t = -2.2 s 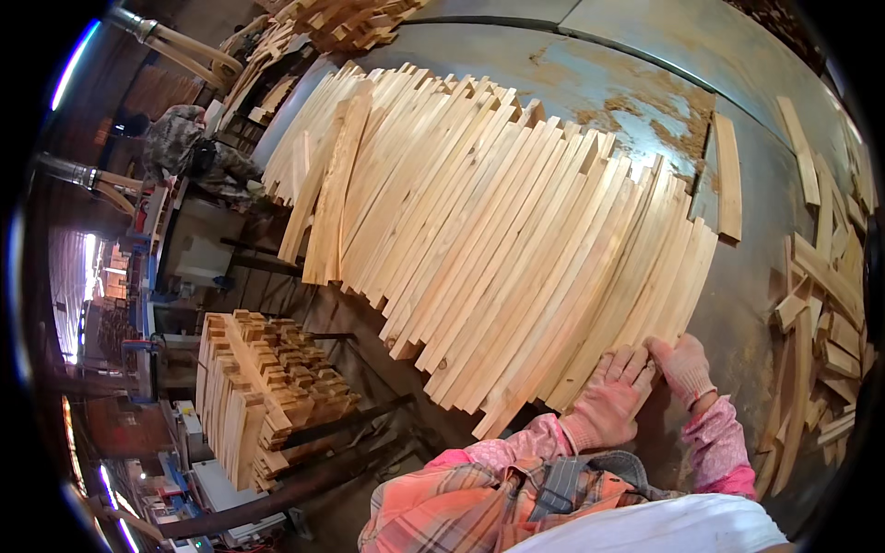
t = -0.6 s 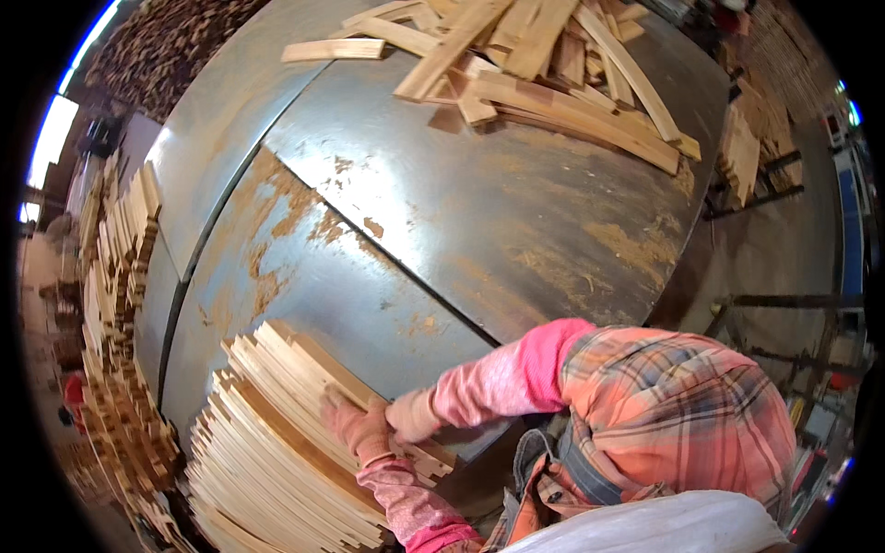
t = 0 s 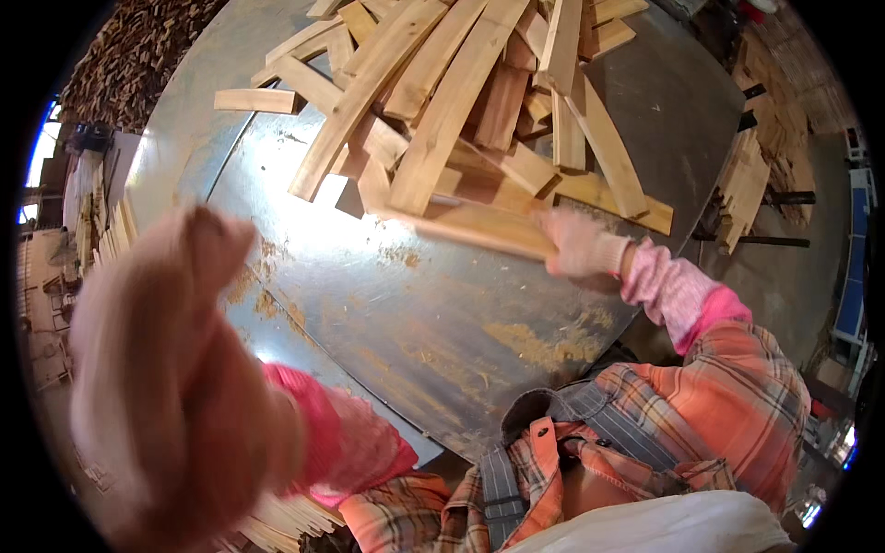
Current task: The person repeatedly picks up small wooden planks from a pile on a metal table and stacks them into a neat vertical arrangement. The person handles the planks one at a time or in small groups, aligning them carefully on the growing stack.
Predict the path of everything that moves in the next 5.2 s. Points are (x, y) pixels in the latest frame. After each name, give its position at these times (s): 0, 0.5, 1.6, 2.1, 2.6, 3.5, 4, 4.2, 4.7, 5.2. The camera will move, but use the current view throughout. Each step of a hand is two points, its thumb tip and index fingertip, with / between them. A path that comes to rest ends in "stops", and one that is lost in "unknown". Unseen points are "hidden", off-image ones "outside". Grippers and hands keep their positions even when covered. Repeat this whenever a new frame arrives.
curved wooden plank: (470, 229) (624, 96) (697, 142) (716, 142) stops
bunch of long wooden planks: (436, 58) (447, 41) (407, 59) (424, 207) (459, 286) (457, 303) (356, 407) (326, 411) (308, 414) (308, 414)
bunch of light wooden planks: hidden hidden hidden hidden hidden hidden (493, 142) (493, 142) (505, 74) (546, 144)
left hand: (190, 305)/(203, 164) (407, 102)/(393, 106) (414, 138)/(403, 133) (443, 236)/(435, 229) (495, 320)/(485, 298) (492, 342)/(486, 327) (387, 419)/(364, 420) (361, 438)/(330, 432) (283, 318)/(252, 309) (374, 144)/(329, 138)
right hand: (558, 258)/(548, 225) (646, 182)/(627, 148) (684, 220)/(685, 215) (647, 289)/(651, 230) (581, 160)/(592, 95) (499, 343)/(478, 310) (371, 423)/(374, 413) (348, 444)/(352, 432) (541, 114)/(551, 71) (610, 230)/(589, 186)

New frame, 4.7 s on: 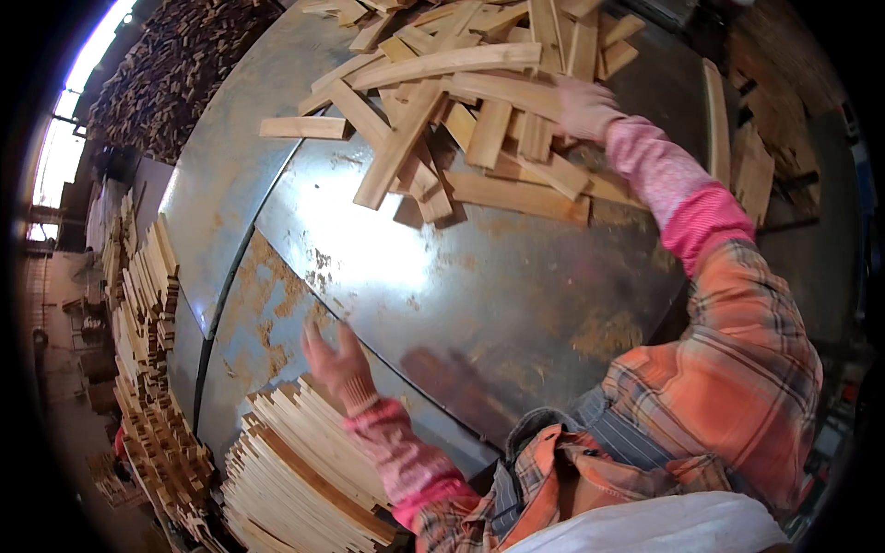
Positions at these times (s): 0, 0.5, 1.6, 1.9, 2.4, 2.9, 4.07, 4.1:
bunch of light wooden planks: (532, 94) (571, 152) (427, 420) (394, 430) (382, 412) (375, 413) stops
narrow wooden plank: hidden hidden hidden hidden (295, 286) (381, 373) hidden hidden
bunch of wide wooden planks: hidden hidden hidden hidden hidden (418, 74) (444, 110) (441, 115)
left hand: (342, 326)/(309, 319) (415, 167)/(371, 164) (463, 440)/(461, 430) (412, 442)/(372, 453) (428, 427)/(386, 434) (407, 411)/(365, 417) (416, 148)/(424, 160) (405, 155)/(413, 165)
right hand: (561, 127)/(564, 90) (633, 218)/(610, 186) (454, 421)/(448, 409) (419, 438)/(433, 426) (322, 254)/(305, 236) (453, 443)/(450, 417) (627, 50)/(615, 60) (632, 48)/(620, 55)

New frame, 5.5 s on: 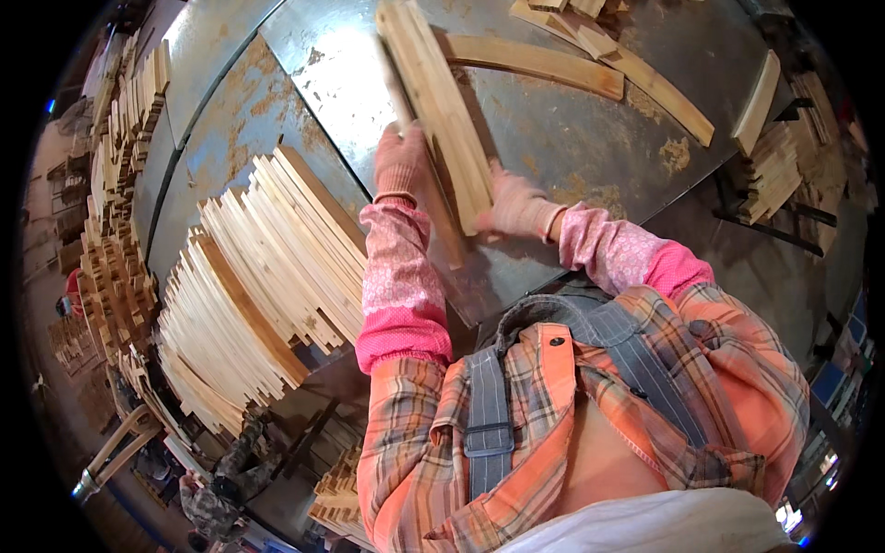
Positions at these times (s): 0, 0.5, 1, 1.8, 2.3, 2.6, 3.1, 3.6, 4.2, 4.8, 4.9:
bunch of wide wooden planks: (436, 118) (406, 143) (401, 186) (362, 193) (347, 203) (347, 203) hidden hidden hidden hidden hidden
wide tan wooden plank: (532, 61) (503, 50) (521, 123) (374, 191) (374, 191) (374, 191) hidden hidden hidden hidden hidden
yellowish wooden plank: (657, 90) (657, 90) (657, 90) (657, 90) (601, 92) (453, 156) hidden hidden (380, 173) stops
short wooden plank: hidden hidden hidden hidden hidden outside outside outside (526, 48) (451, 116) (447, 122)
pair of wooden planks: hidden hidden hidden hidden hidden outside outside outside (593, 42) (509, 112) (504, 115)
long wooden plank: hidden hidden hidden hidden hidden outside outside outside (565, 82) (488, 158) (488, 158)
left hand: (418, 132)/(395, 133) (377, 142)/(404, 123) (355, 146)/(356, 150) (391, 189)/(348, 179) (384, 205)/(344, 194) (374, 203)/(334, 195) (399, 52)/(361, 41) outside (557, 144)/(559, 130) (490, 185)/(486, 166) (486, 190)/(482, 171)
right hand: (477, 228)/(497, 168) (543, 93)/(547, 50) (520, 115)/(509, 110) (427, 200)/(430, 183) (633, 132)/(635, 113) (461, 181)/(469, 176) (603, 7)/(617, 4) outside (594, 79)/(582, 72) (505, 116)/(500, 115) (504, 123)/(503, 120)

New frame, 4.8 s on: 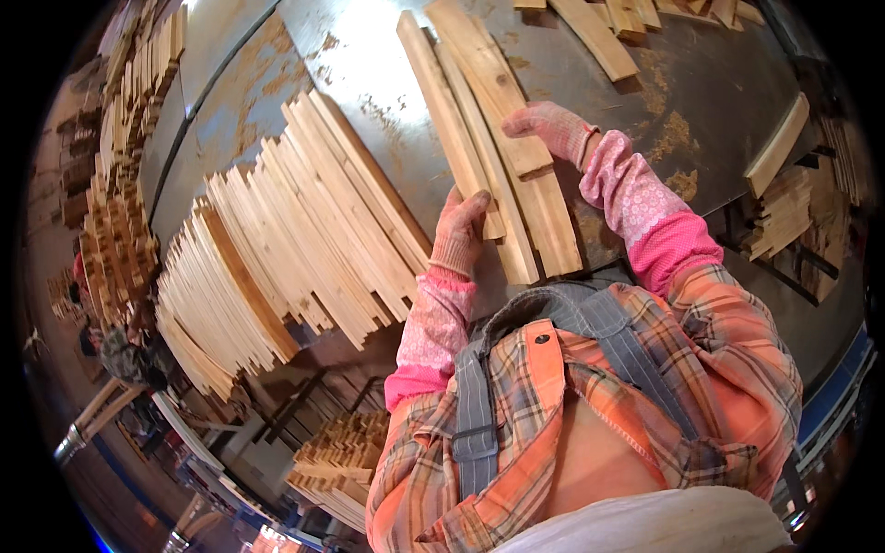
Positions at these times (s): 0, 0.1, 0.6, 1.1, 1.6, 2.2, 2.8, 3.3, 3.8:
short wooden plank: (449, 124) (446, 130) (443, 144) (412, 152) (351, 151) (270, 292) (243, 361) stops
pair of wooden planks: (509, 124) (503, 128) (537, 76) (542, 80) (534, 67) (535, 102) (524, 124) (427, 186) (442, 222)
long wooden plank: (495, 173) (495, 173) (495, 173) (495, 173) (495, 173) (495, 173) (435, 163) (397, 198) hidden
left hand: (482, 200)/(481, 177) (477, 203)/(477, 181) (443, 216)/(462, 199) (410, 212)/(446, 180) (375, 208)/(383, 182) (247, 311)/(234, 309) (449, 147)/(428, 136) (388, 159)/(361, 139) (400, 165)/(364, 147)
right hand: (504, 128)/(501, 126) (503, 135)/(503, 131) (561, 125)/(579, 91) (557, 128)/(576, 77) (562, 108)/(569, 73) (536, 122)/(564, 90) (507, 147)/(531, 116) (421, 194)/(421, 170) (458, 151)/(461, 144)

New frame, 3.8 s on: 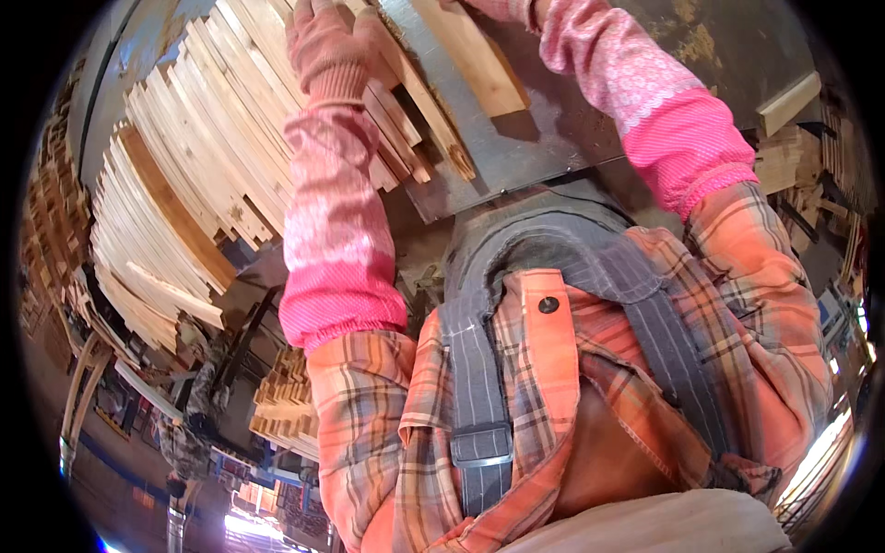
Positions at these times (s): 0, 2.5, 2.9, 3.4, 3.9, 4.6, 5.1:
short wooden plank: (176, 294) (176, 294) (176, 294) (176, 262) (137, 325) stops
bundle of curved wooden planks: hidden (463, 34) (331, 184) (174, 271) (159, 274) (131, 280) (136, 273)
left hand: (369, 13)/outside (503, 113)/(510, 68) (384, 258)/(393, 177) (222, 301)/(217, 303) (208, 295)/(211, 285) (158, 294)/(161, 286) (156, 307)/(157, 312)
right hand: (446, 6)/(449, 1) (647, 2)/outside (388, 94)/(388, 62) (188, 290)/(197, 268) (182, 280)/(184, 252) (138, 282)/(140, 266) (141, 287)/(131, 252)

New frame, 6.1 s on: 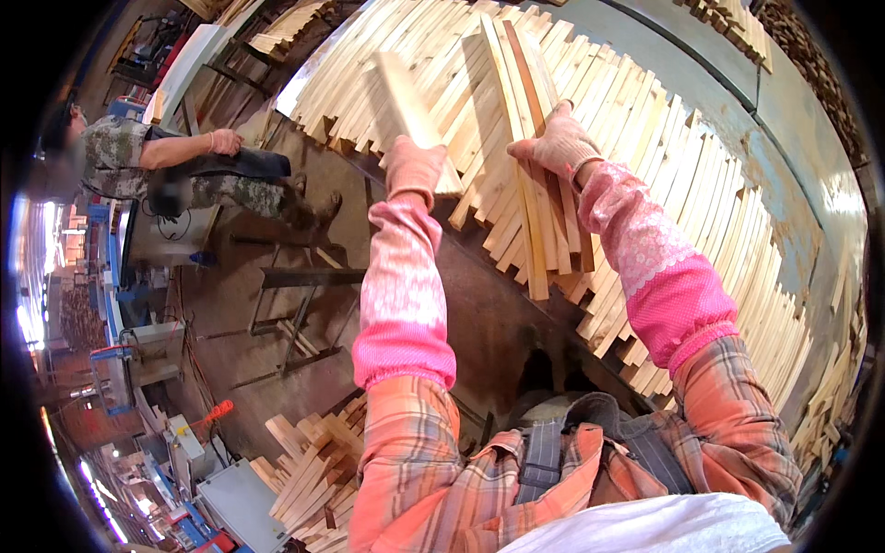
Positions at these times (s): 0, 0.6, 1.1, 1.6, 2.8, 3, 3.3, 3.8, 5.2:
bundle of curved wooden planks: (536, 152) (512, 200) outside (326, 541) hidden hidden hidden hidden hidden
golden wooden plank: (833, 416) (833, 416) (833, 416) (833, 416) (833, 416) (833, 416) (835, 398) (840, 403) (814, 383)
long curved wooden plank: hidden hidden hidden hidden hidden (846, 390) (846, 390) (846, 390) (808, 367)
left hand: (449, 153)/(422, 152) (534, 234)/(498, 239) outside (335, 547)/(333, 541) (792, 452)/(799, 434) (807, 431)/(809, 411) (812, 396)/(811, 379) (820, 402)/(815, 399) (773, 404)/(774, 385)
right hand: (516, 146)/(561, 119) (520, 162)/(533, 173) outside/(323, 525) (347, 546)/(345, 535) (762, 471)/(763, 466) (775, 470)/(777, 466) (798, 446)/(798, 442) (822, 402)/(818, 394) (812, 384)/(821, 371)

